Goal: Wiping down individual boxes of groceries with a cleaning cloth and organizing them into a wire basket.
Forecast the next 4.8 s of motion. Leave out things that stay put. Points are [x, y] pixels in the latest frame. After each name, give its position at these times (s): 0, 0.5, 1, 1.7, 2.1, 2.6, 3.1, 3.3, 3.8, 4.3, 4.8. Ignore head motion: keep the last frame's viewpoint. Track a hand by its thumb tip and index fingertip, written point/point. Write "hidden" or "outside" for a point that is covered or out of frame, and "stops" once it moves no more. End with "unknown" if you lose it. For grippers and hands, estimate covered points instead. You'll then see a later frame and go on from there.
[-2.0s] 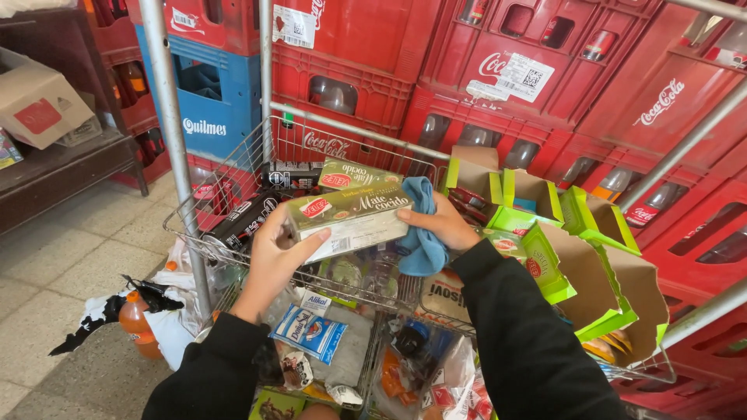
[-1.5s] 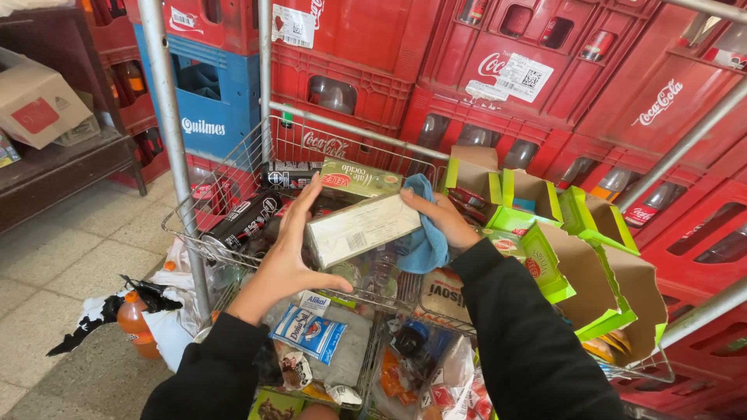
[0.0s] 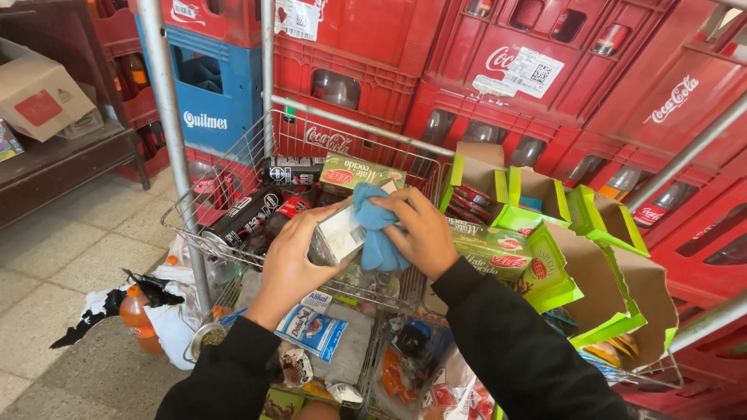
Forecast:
green Mate cocido tea box: [353, 226] [354, 221] [362, 216] [351, 225] [351, 221] [360, 216] [353, 220] [356, 216] [358, 215] [370, 203] [350, 237]
blue cleaning cloth: [378, 228] [397, 213] [349, 254] [388, 216] [393, 215] [346, 253] [384, 225] [405, 206] [406, 228] [435, 181] [378, 227]
left hand: [348, 260]/[337, 213] [348, 255]/[331, 212] [347, 254]/[338, 218] [348, 255]/[332, 213] [344, 254]/[332, 214] [342, 254]/[336, 216] [343, 257]/[330, 213] [346, 255]/[329, 212] [351, 254]/[328, 210] [360, 267]/[326, 189] [359, 268]/[343, 210]
right hand: [384, 218]/[373, 199] [390, 199]/[408, 181] [347, 275]/[334, 245] [398, 213]/[387, 186] [378, 214]/[400, 182] [347, 272]/[337, 232] [382, 225]/[376, 193] [410, 198]/[410, 171] [404, 175]/[396, 180] [410, 195]/[439, 161] [366, 265]/[378, 205]

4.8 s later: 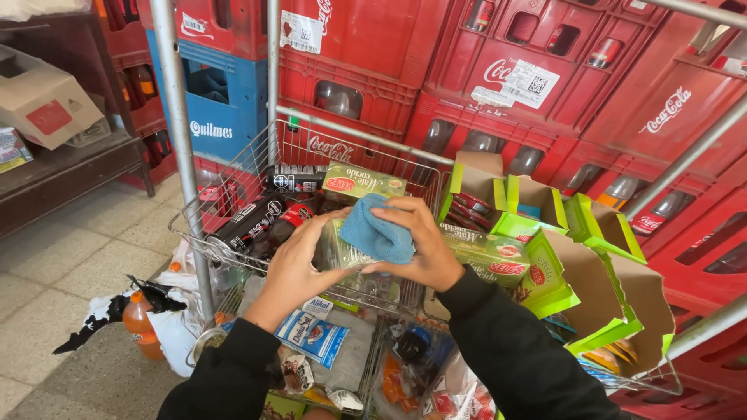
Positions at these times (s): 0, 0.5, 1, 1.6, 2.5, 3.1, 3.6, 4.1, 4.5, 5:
green Mate cocido tea box: [350, 241] [348, 228] [348, 230] [344, 240] [343, 225] [331, 222] [355, 206] [367, 248] [361, 237] [351, 238]
blue cleaning cloth: [377, 231] [367, 248] [365, 260] [382, 241] [399, 229] [396, 269] [416, 259] [429, 272] [428, 226] [393, 251]
left hand: [359, 271]/[343, 215] [345, 250]/[331, 216] [347, 250]/[336, 217] [337, 260]/[335, 220] [349, 253]/[320, 217] [344, 220]/[311, 201] [314, 214]/[283, 177] [345, 272]/[360, 216] [342, 268]/[344, 219] [343, 268]/[342, 225]
right hand: [366, 268]/[377, 210] [368, 266]/[368, 237] [361, 258]/[355, 240] [374, 228]/[379, 208] [397, 201]/[404, 190] [358, 262]/[363, 235] [384, 220]/[385, 240] [387, 217]/[384, 238] [450, 170]/[419, 188] [376, 253]/[380, 219]

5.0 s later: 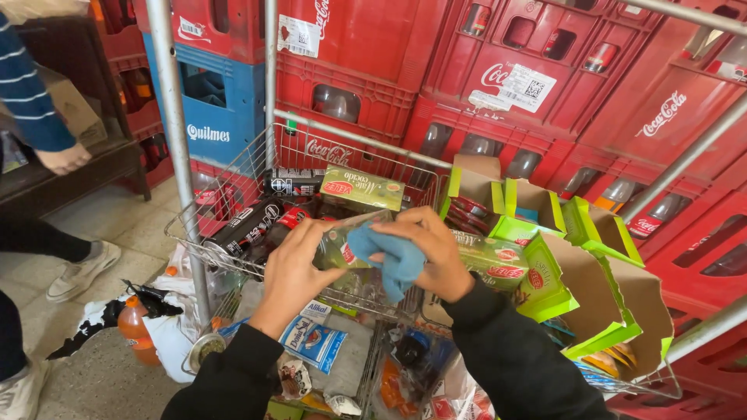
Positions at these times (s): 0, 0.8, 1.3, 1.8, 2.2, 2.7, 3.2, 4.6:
green Mate cocido tea box: [348, 243] [354, 242] [354, 239] [358, 241] [355, 241] [352, 243] [390, 251] [490, 293]
blue cleaning cloth: [390, 255] [399, 245] [388, 257] [415, 227] [443, 232] [533, 329] [545, 339] [551, 339]
left hand: [340, 272]/[339, 229] [337, 270]/[336, 230] [342, 267]/[337, 229] [340, 271]/[336, 229] [340, 270]/[335, 229] [341, 269]/[333, 229] [369, 281]/[365, 215] [485, 306]/[503, 269]
right hand: [373, 258]/[377, 223] [388, 225]/[390, 208] [375, 251]/[368, 233] [412, 207]/[413, 193] [437, 210]/[442, 200] [538, 303]/[546, 298] [553, 321]/[564, 320] [563, 322]/[572, 320]

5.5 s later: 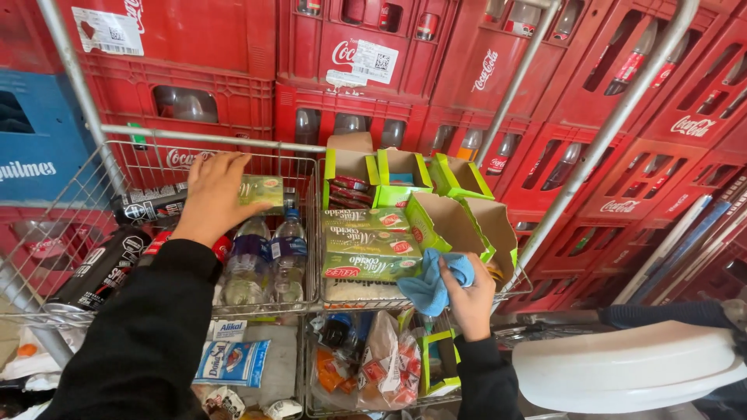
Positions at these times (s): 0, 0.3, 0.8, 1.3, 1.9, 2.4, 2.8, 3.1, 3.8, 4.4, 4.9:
green Mate cocido tea box: [243, 192] [234, 193] [239, 195] [238, 221] [241, 224] [247, 216] [228, 231] [231, 225] [248, 219] [230, 225] [226, 228]
blue cleaning cloth: [435, 280] [435, 281] [434, 279] [435, 278] [335, 237] [208, 259] [246, 214] [266, 201] [216, 265] [265, 203] [236, 230]
left hand: [267, 206]/[249, 157] [217, 225]/[203, 167] [220, 222]/[203, 179] [227, 258]/[188, 220] [231, 265]/[191, 229] [226, 263]/[196, 229] [231, 263]/[190, 228] [230, 262]/[188, 227] [215, 263]/[198, 232] [227, 264]/[187, 229] [224, 262]/[187, 229]
right hand: [440, 264]/[445, 261] [439, 263]/[445, 260] [439, 263]/[444, 260] [444, 259]/[446, 259] [332, 214]/[336, 203] [204, 255]/[191, 241] [247, 205]/[240, 188] [267, 188]/[268, 170] [208, 276]/[188, 266] [261, 190]/[263, 167] [225, 234]/[207, 203]

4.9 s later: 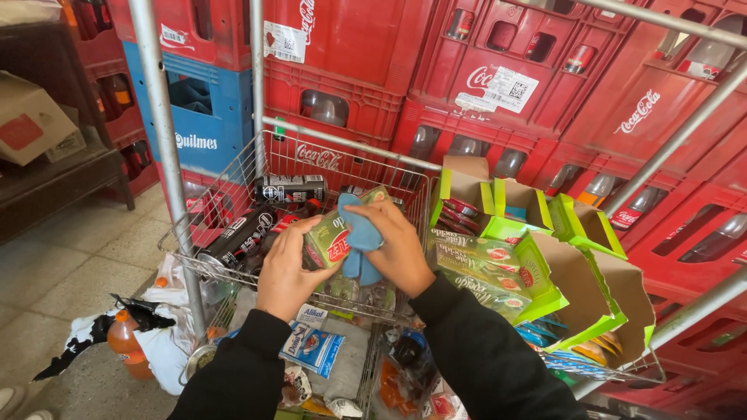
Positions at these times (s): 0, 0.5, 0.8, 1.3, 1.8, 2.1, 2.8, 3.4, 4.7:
green Mate cocido tea box: [344, 230] [354, 222] [344, 226] [355, 221] [356, 222] [354, 213] [352, 228] [355, 219] [356, 223]
blue cleaning cloth: [360, 236] [340, 256] [384, 216] [412, 220] [410, 218] [411, 212] [393, 210] [351, 256] [355, 244]
left hand: [340, 261]/[319, 224] [332, 267]/[320, 224] [337, 263]/[316, 224] [334, 261]/[332, 230] [362, 297]/[314, 204] [348, 264]/[310, 205] [335, 264]/[323, 223] stops
right hand: [349, 237]/[343, 206] [340, 261]/[324, 234] [383, 212]/[382, 186] [412, 170]/[411, 180] [389, 187]/[411, 184] [391, 184]/[413, 177] [377, 204]/[388, 185] [335, 273]/[332, 250] [344, 256]/[340, 232]

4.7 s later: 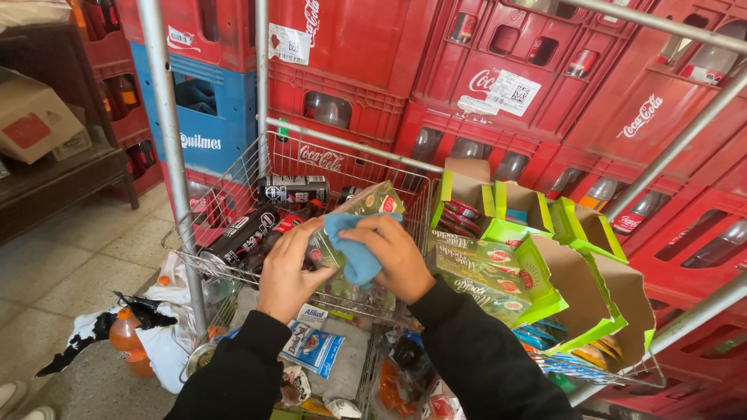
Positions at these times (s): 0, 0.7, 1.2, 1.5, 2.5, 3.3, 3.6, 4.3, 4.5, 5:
green Mate cocido tea box: [356, 222] [351, 226] [341, 229] [334, 231] [312, 241] stops
blue cleaning cloth: [356, 244] [371, 232] [379, 233] [375, 249] [375, 253] [383, 270] stops
left hand: [336, 262]/[323, 225] [337, 262]/[324, 225] [328, 262]/[324, 222] [322, 267]/[324, 223] [359, 229]/[354, 242] [371, 233]/[362, 199] [400, 250]/[388, 214] [314, 179]/[369, 171] [305, 190]/[351, 186] [330, 180]/[359, 169]
right hand: [344, 256]/[341, 232] [361, 233]/[361, 210] [374, 223]/[378, 199] [375, 246]/[378, 222] [385, 218]/[392, 204] [403, 227]/[411, 205] [404, 233]/[425, 202] [539, 193]/[467, 178] [533, 216]/[473, 209] [583, 234]/[591, 194]

